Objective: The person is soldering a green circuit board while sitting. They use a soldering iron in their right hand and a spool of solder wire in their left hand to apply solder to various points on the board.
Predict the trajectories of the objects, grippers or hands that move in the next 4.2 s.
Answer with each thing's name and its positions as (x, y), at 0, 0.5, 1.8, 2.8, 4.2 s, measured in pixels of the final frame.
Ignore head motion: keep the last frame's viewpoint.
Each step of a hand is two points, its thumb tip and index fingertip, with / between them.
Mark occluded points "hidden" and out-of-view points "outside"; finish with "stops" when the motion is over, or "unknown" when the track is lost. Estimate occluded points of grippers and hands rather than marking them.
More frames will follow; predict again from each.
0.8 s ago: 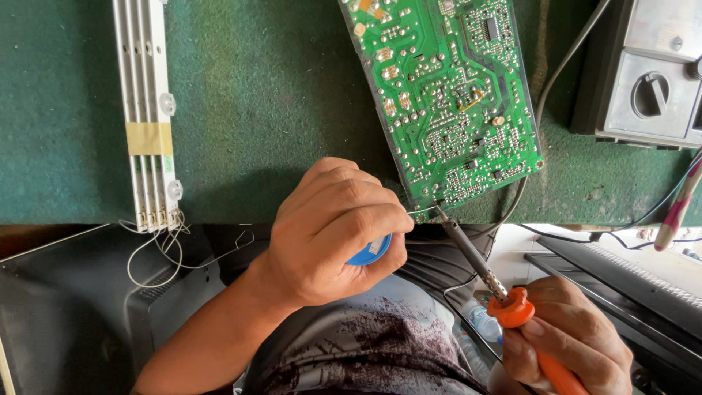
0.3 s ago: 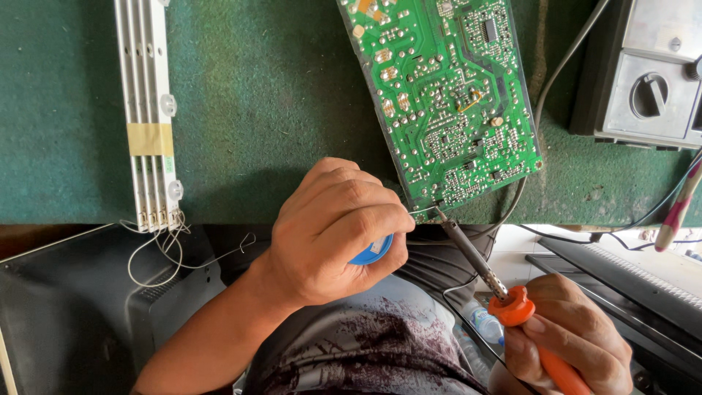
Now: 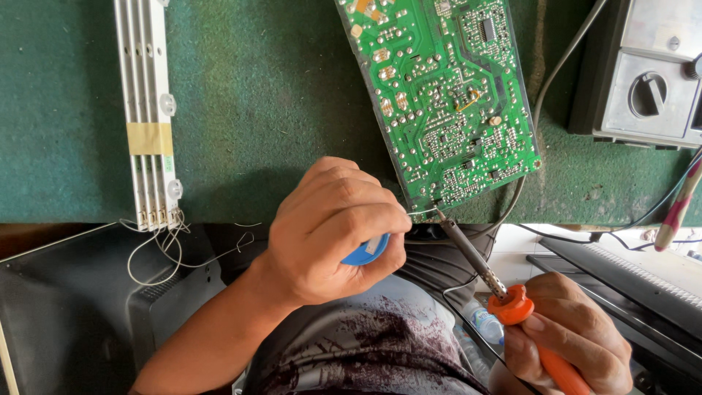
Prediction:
orange-handled soldering iron: (510, 304) (512, 306) (579, 364) (512, 331) (511, 337)
blue spool of solder wire: (366, 249) (371, 249) (365, 240) (371, 236) (372, 234)
green circuit board: (444, 99) (444, 99) (443, 97) (432, 90) (432, 90)
left hand: (402, 220)/(401, 222) (406, 221)/(404, 223) (399, 222)/(400, 219) (399, 206)/(399, 207) (401, 206)/(402, 206)
right hand: (513, 329)/(530, 322) (513, 333)/(532, 323) (550, 383)/(595, 383) (522, 376)/(533, 339) (512, 380)/(532, 344)

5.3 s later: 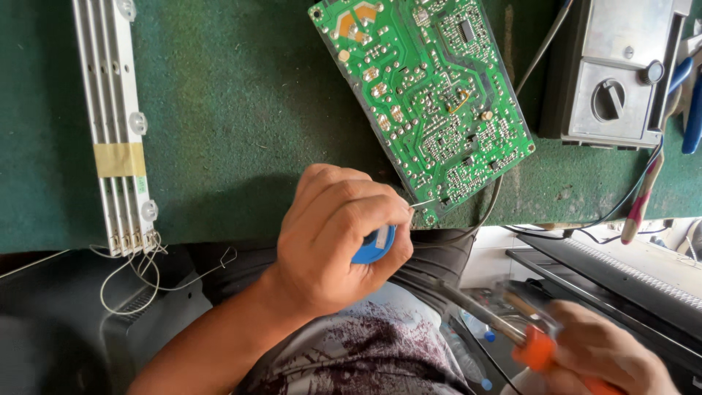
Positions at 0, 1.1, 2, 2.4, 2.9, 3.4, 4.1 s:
orange-handled soldering iron: (533, 347) (623, 267) (597, 250) (612, 232) (567, 247) (553, 243) (569, 259)
blue spool of solder wire: (374, 244) (402, 270) (425, 263) (418, 262) (410, 264) (407, 265) (394, 266)
green circuit board: (424, 101) (456, 97) (438, 94) stops
left hand: (408, 223)/(402, 216) (444, 225)/(424, 237) (458, 221)/(438, 249) (450, 224)/(429, 251) (442, 227)/(420, 251) (439, 229)/(417, 251) (432, 227)/(403, 253)
right hand: (544, 373)/(551, 374) (697, 283)/(662, 272) (613, 270)/(621, 251) (638, 255)/(628, 227) (585, 266)/(594, 248) (574, 265)/(583, 245) (607, 281)/(597, 263)

